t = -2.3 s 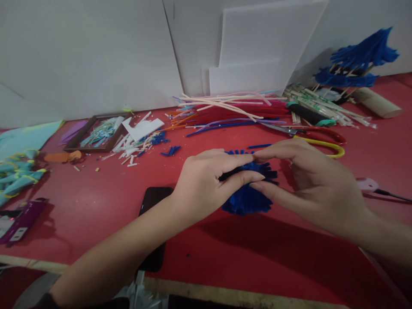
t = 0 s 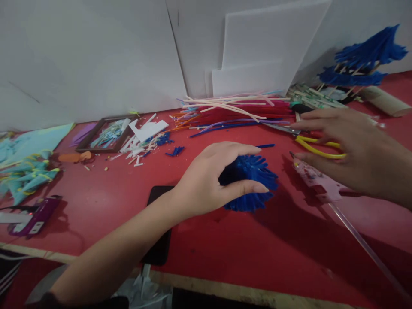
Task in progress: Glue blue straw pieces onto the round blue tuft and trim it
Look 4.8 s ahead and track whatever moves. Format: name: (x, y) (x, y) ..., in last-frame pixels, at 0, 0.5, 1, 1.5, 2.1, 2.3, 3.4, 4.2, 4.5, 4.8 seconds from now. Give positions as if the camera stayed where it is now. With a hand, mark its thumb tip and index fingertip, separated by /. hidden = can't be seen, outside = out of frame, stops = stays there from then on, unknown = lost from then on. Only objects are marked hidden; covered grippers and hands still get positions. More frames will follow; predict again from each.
pink hot glue gun: (320, 181) (321, 183) (321, 194) (323, 215) (324, 210) (323, 214) (338, 236) (315, 178) (330, 182) (330, 182)
left hand: (267, 190)/(262, 155) (248, 174)/(257, 152) (243, 176)/(249, 155) (240, 174)/(250, 156) (240, 173)/(250, 155) (240, 173)/(251, 156) (240, 171)/(251, 156) (249, 178)/(241, 154) (226, 170)/(240, 154) (220, 168)/(243, 155)
right hand: (295, 150)/(291, 134) (333, 183)/(328, 179) unknown

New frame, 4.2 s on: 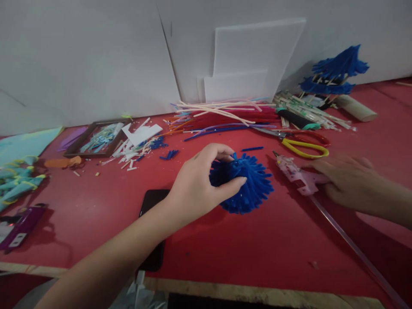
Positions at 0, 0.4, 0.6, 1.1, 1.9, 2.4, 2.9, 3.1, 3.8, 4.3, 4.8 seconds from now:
round blue pipe-cleaner tuft: (245, 182) (235, 181) (233, 183) (229, 181) (229, 181) (229, 181) (229, 181) (229, 181) (229, 181) (235, 183) (236, 185)
pink hot glue gun: (300, 178) (328, 182) stops
short blue pipe-cleaner piece: (252, 149) (252, 149) (252, 151) hidden hidden hidden hidden hidden (257, 202) (249, 198) (245, 198)
left hand: (241, 179)/(233, 157) (219, 172)/(232, 157) (213, 171)/(234, 157) (262, 147)/(257, 144) (260, 158)/(251, 173) (251, 175)/(246, 189) (158, 134)/(167, 128) (168, 146)/(161, 122) (185, 142)/(185, 121) (231, 182)/(242, 158) (236, 183)/(239, 160)
right hand: (327, 175)/(303, 170) (265, 145)/(264, 145) (248, 152)/(245, 140) (273, 154)/(270, 164) (256, 177)/(283, 182) (288, 179)/(270, 193) (290, 145)/(293, 155) (277, 182)/(273, 186) (285, 206)/(269, 214) (270, 204)/(259, 209) (260, 206)/(251, 210)

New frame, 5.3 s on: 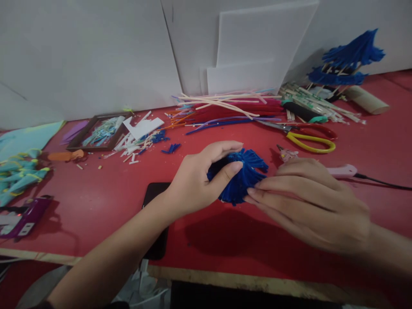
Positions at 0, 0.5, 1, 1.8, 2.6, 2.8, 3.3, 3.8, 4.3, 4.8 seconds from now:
left hand: (241, 166)/(243, 149) (249, 171)/(247, 147) (257, 175)/(246, 149) (253, 171)/(247, 151) (250, 171)/(245, 151) (249, 172)/(246, 152) (249, 170)/(247, 153) (253, 172)/(247, 153) (247, 175)/(257, 150) (252, 177)/(248, 153)
right hand: (260, 196)/(253, 201) (255, 193)/(250, 200) (250, 195)/(250, 200) (253, 193)/(251, 196) (254, 189)/(249, 190) (247, 199)/(248, 193) (243, 188)/(231, 190) (235, 189)/(236, 194) (248, 192)/(244, 189) (246, 198)/(244, 194)

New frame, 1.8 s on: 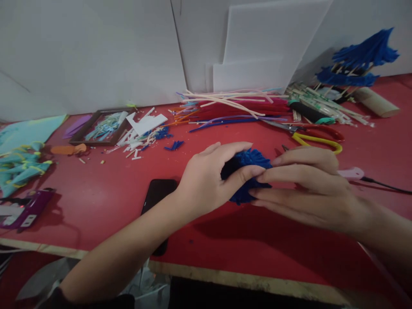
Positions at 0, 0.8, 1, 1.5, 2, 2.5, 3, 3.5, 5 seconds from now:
round blue pipe-cleaner tuft: (247, 173) (246, 175) (246, 175) (245, 174) (245, 174) (241, 177) (244, 173) (237, 171) (237, 171)
left hand: (260, 169)/(253, 150) (256, 170)/(252, 149) (255, 171)/(252, 150) (255, 169)/(253, 151) (259, 171)/(253, 152) (253, 174)/(264, 149) (258, 176)/(254, 152) (247, 161)/(243, 134) (201, 137)/(204, 132)
right hand: (258, 192)/(256, 196) (259, 188)/(254, 190) (252, 198)/(253, 192) (246, 187)/(235, 188) (240, 188)/(240, 192) (251, 191)/(248, 188) (250, 197)/(248, 193) (347, 166)/(329, 154) unknown

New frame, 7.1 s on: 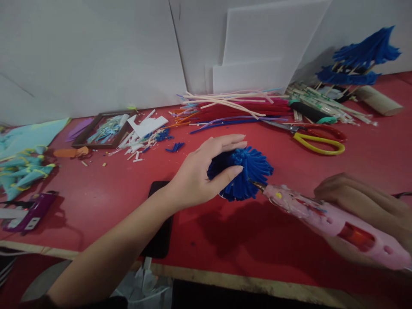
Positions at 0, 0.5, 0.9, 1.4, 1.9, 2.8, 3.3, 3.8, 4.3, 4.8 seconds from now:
round blue pipe-cleaner tuft: (243, 173) (244, 176) (245, 175) (242, 177) (242, 177) (242, 177) (242, 177) (246, 177) (247, 177) (252, 177)
pink hot glue gun: (325, 219) (335, 180) (311, 166) stops
short blue pipe-cleaner piece: hidden hidden hidden hidden (267, 139) (261, 206) (278, 188) (258, 187) (256, 185) hidden
left hand: (242, 173)/(252, 141) (237, 172)/(253, 146) (235, 158)/(245, 148) (202, 133)/(200, 139) (259, 156)/(245, 136) (250, 182)/(246, 195) (240, 174)/(260, 136) (240, 176)/(252, 154) (242, 178)/(249, 153) (266, 171)/(256, 138)
right hand: (311, 212)/(311, 207) (340, 186)/(330, 175) (309, 157)/(296, 153) (265, 157)/(271, 164) (276, 141)/(265, 142) (283, 214)/(268, 216) (303, 209)/(287, 209) (287, 207)/(265, 212) (284, 203)/(261, 208) (274, 200)/(264, 205)

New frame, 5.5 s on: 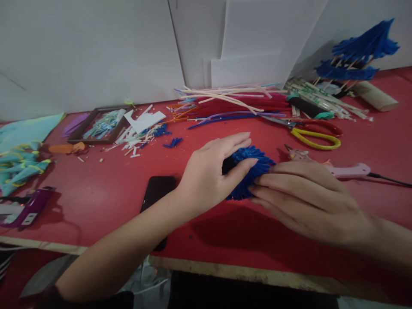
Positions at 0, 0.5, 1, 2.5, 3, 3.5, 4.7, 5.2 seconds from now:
round blue pipe-cleaner tuft: (248, 172) (246, 169) (245, 172) (237, 176) (240, 177) (241, 177) (244, 175) (241, 177)
pink hot glue gun: (309, 160) (309, 160) (309, 160) (327, 169) (336, 209) (327, 215) (313, 168) (335, 172)
left hand: (258, 162)/(253, 140) (265, 169)/(256, 139) (259, 173)/(259, 136) (245, 163)/(248, 146) (236, 161)/(247, 147) (247, 170)/(251, 146) (251, 172)/(251, 150) (251, 171)/(251, 155)
right hand: (261, 190)/(255, 193) (257, 190)/(258, 191) (258, 189)/(257, 191) (341, 171)/(321, 158) (310, 203)/(304, 188) (313, 205)/(298, 197) (334, 175)/(322, 170) (251, 192)/(253, 189)

